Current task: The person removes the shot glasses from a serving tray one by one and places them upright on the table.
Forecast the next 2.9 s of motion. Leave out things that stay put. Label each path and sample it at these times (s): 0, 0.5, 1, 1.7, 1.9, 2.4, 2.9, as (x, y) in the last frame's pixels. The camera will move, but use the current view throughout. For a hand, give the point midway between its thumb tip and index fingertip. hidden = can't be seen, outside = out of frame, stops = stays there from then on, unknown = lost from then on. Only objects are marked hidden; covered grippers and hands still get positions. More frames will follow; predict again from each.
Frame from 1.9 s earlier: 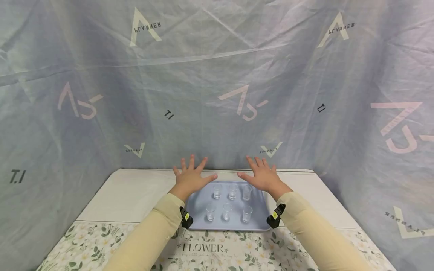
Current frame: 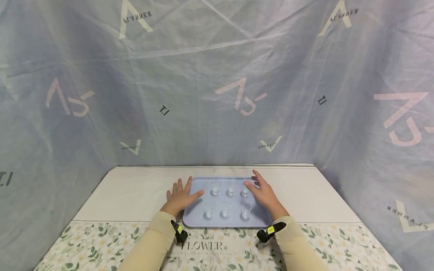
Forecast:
clear shot glass: (245, 191) (245, 191) (245, 191) (246, 190) (247, 189) (255, 183) (262, 180)
right hand: (250, 176) (248, 180) (247, 182) (247, 182) (248, 182) (254, 176) (266, 172)

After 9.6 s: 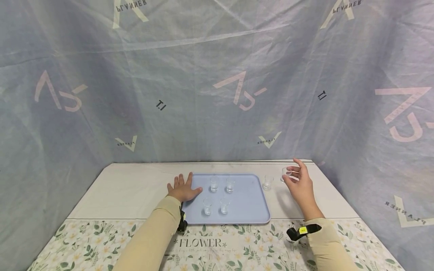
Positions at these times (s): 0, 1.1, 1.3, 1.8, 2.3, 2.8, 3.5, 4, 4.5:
clear shot glass: (285, 175) (281, 181) stops
right hand: (290, 168) (286, 175) (286, 175) (285, 176) (285, 176) (275, 167) (242, 172) (233, 176) (232, 177)

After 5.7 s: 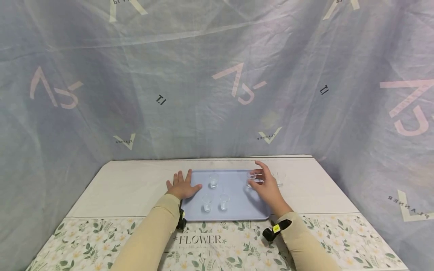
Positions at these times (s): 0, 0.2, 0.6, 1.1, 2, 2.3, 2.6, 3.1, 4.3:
clear shot glass: (252, 181) (257, 181) (264, 183) (270, 186) stops
right hand: (253, 171) (258, 173) (266, 175) (272, 178) (272, 181) (272, 181) (273, 181) (272, 173) (238, 178)

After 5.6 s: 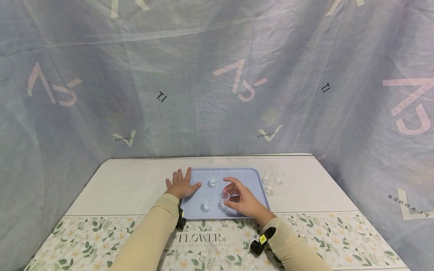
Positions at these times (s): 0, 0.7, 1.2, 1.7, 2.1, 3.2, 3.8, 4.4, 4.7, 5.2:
clear shot glass: (224, 199) (238, 190) (255, 177) (273, 170) (280, 171) (284, 181) (282, 184) stops
right hand: (224, 191) (238, 178) (256, 168) (277, 162) (285, 163) (287, 173) (285, 177) (285, 177) (285, 176) (293, 170)

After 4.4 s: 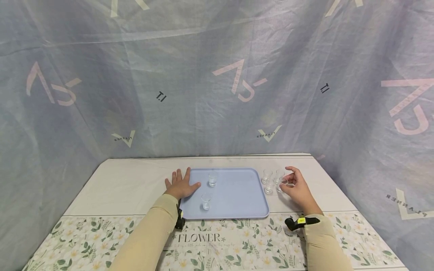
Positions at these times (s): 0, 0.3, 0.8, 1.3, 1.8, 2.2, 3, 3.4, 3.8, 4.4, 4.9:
clear shot glass: (212, 181) (212, 181) (212, 181) (212, 181) (212, 181) (212, 181) (212, 181) (214, 178) (216, 178) (227, 181) (241, 185)
right hand: (284, 177) (284, 176) (292, 170) (286, 162) (255, 161) (232, 164) (213, 170) (214, 169) (217, 169) (228, 170) (241, 175)

